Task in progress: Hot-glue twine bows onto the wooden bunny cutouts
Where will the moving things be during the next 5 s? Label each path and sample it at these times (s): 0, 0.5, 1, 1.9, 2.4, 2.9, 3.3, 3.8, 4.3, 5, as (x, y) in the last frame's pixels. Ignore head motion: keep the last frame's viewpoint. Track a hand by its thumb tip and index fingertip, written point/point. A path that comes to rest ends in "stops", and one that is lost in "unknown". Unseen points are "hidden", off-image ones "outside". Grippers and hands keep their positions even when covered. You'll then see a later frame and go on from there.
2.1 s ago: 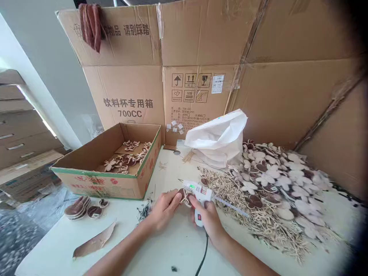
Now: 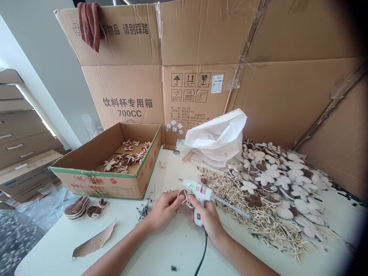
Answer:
brown bunny cutout with twine bow: (186, 198) (186, 199) (185, 199) (176, 189) (176, 199) (179, 205) stops
left hand: (185, 195)/(177, 209) (183, 194)/(177, 208) (183, 194)/(177, 209) (169, 185)/(166, 198) (172, 195)/(175, 205) (176, 200)/(181, 211) stops
right hand: (189, 194)/(189, 204) (189, 194)/(189, 205) (188, 194)/(189, 205) (213, 193)/(185, 200) (229, 198)/(185, 190) (234, 208)/(184, 192) (228, 204)/(185, 193) (224, 197)/(184, 194) stops

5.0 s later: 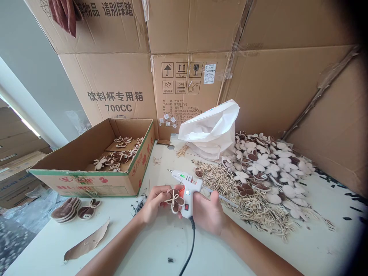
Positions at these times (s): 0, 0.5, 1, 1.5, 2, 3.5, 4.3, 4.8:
left hand: (172, 195)/(174, 206) (172, 195)/(176, 204) (173, 194)/(174, 205) (173, 195)/(174, 204) (173, 195)/(176, 204) (174, 193)/(170, 203) (172, 186)/(167, 203) (178, 190)/(171, 204)
right hand: (219, 189)/(178, 188) (219, 189)/(178, 188) (211, 184)/(177, 188) (201, 184)/(181, 189) (199, 190)/(182, 189) (195, 184)/(180, 191) (183, 194)/(181, 196) (182, 195)/(180, 197)

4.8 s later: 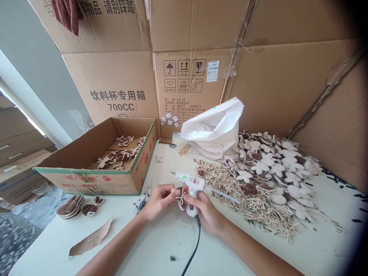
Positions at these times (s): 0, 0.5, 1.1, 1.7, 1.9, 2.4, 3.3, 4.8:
left hand: (180, 189)/(174, 202) (180, 188)/(178, 202) (182, 190)/(176, 202) (180, 187)/(175, 201) (178, 185)/(178, 203) (176, 183)/(175, 204) (174, 186)/(175, 202) (136, 189)/(131, 204)
right hand: (184, 194)/(182, 196) (184, 193)/(184, 194) (185, 193)/(183, 193) (185, 191)/(183, 193) (184, 191)/(182, 194) (185, 191)/(183, 193) (196, 181)/(185, 190) (192, 189)/(181, 185)

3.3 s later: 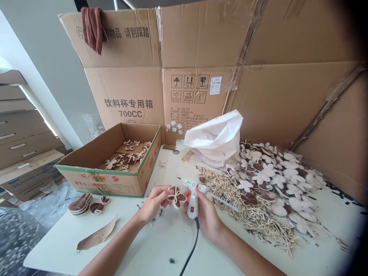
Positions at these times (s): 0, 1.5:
left hand: (175, 190)/(175, 206) (141, 190)/(136, 203)
right hand: (196, 187)/(186, 195) (192, 194)/(182, 190)

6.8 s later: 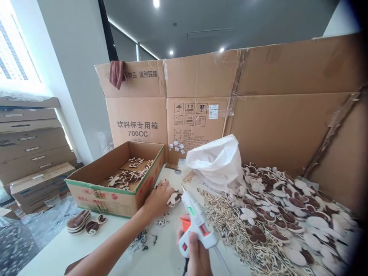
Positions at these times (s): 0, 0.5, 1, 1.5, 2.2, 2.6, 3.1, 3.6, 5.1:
brown bunny cutout: hidden hidden hidden hidden (183, 219) (185, 220) (176, 198) stops
handful of bunny cutouts: (172, 199) (174, 202) (174, 201) (175, 201) (160, 199) stops
left hand: (169, 202)/(174, 194) (169, 209)/(170, 193) (170, 206)/(170, 204) (170, 209)/(172, 207) (175, 218)/(180, 216) (182, 219)/(181, 215) (177, 202)/(174, 200) (173, 196)/(170, 195) (175, 200)/(174, 198)

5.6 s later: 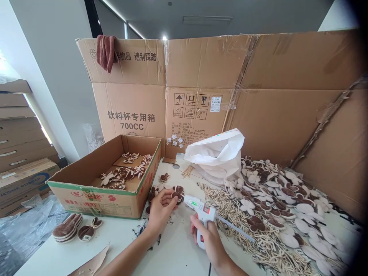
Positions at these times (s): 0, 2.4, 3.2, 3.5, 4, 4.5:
white hot glue gun: (202, 213) (217, 222) (215, 211) (213, 212) stops
brown bunny cutout: (177, 195) (192, 228) stops
left hand: (179, 196)/(176, 194) (199, 203)/(197, 207) (191, 218)/(188, 223) (191, 218)/(189, 226) (187, 212)/(185, 219) (170, 205)/(166, 218)
right hand: (192, 214)/(194, 227) (210, 221)/(202, 220) (196, 217)/(200, 210) stops

